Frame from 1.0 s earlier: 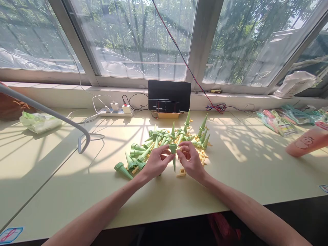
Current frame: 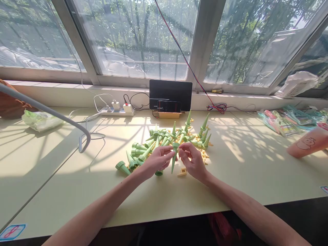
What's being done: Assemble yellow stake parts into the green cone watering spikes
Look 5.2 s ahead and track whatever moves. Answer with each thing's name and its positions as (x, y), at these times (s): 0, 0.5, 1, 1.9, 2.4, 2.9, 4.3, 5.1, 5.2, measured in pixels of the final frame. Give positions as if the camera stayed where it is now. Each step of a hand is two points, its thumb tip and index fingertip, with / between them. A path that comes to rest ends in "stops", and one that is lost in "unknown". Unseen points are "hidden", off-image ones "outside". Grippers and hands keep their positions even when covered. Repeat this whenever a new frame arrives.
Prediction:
green cone watering spike: (175, 155) (172, 157) (171, 158) (170, 160) (170, 159) (173, 152) (170, 160) (169, 155) (169, 155)
left hand: (179, 152)/(176, 158) (178, 151)/(174, 161) (179, 151)/(176, 161) (179, 152)/(175, 161) (179, 152)/(175, 161) (177, 150)/(175, 142) (173, 155)/(175, 151) (181, 169)/(171, 177) (181, 169)/(171, 177)
right hand: (180, 151)/(179, 150) (178, 153)/(176, 151) (177, 154)/(176, 153) (177, 154)/(177, 154) (177, 153)/(176, 153) (181, 148)/(180, 148) (189, 139)/(188, 142) (189, 140)/(195, 149) (189, 143)/(194, 149)

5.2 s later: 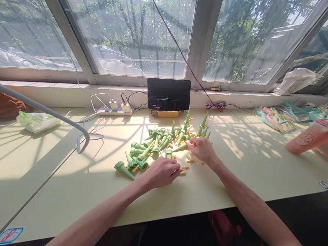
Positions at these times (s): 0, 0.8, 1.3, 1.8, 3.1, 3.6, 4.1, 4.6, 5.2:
green cone watering spike: (169, 154) (169, 155) (169, 154) (170, 162) (169, 158) (168, 157) (169, 149) (169, 148) (170, 150)
small yellow stake part: hidden (189, 150) (187, 147) (179, 151) (179, 147) stops
left hand: (181, 168)/(171, 176) (181, 168)/(171, 176) (180, 165)/(171, 172) (177, 158)/(177, 159) (173, 156)/(170, 153) (172, 155)/(172, 154) (171, 150)/(173, 149) (172, 152)/(171, 153) (173, 153)/(171, 154)
right hand: (188, 142)/(193, 148) (190, 150)/(190, 152) (188, 147)/(188, 150) (181, 152)/(180, 153) (181, 147)/(180, 150) (181, 148)/(179, 150) (182, 147)/(181, 146) (184, 144)/(183, 147) (183, 144)/(183, 150)

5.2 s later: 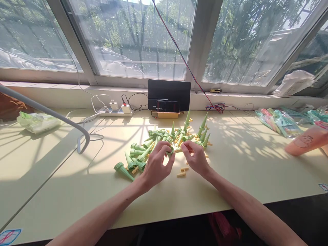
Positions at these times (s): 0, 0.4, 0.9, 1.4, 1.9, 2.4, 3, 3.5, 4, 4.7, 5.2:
small yellow stake part: (181, 146) (179, 148) (177, 150) (176, 151) (175, 151) (176, 151) (176, 149) (176, 150) (176, 150) (176, 151) (178, 153)
right hand: (183, 146)/(182, 151) (181, 147)/(181, 152) (179, 150)/(178, 153) (178, 152)/(177, 154) (178, 152)/(176, 154) (178, 152)/(176, 153) (178, 151)/(176, 150) (179, 150)/(177, 153) (178, 151)/(177, 152) (178, 150)/(179, 158) (179, 149)/(180, 161)

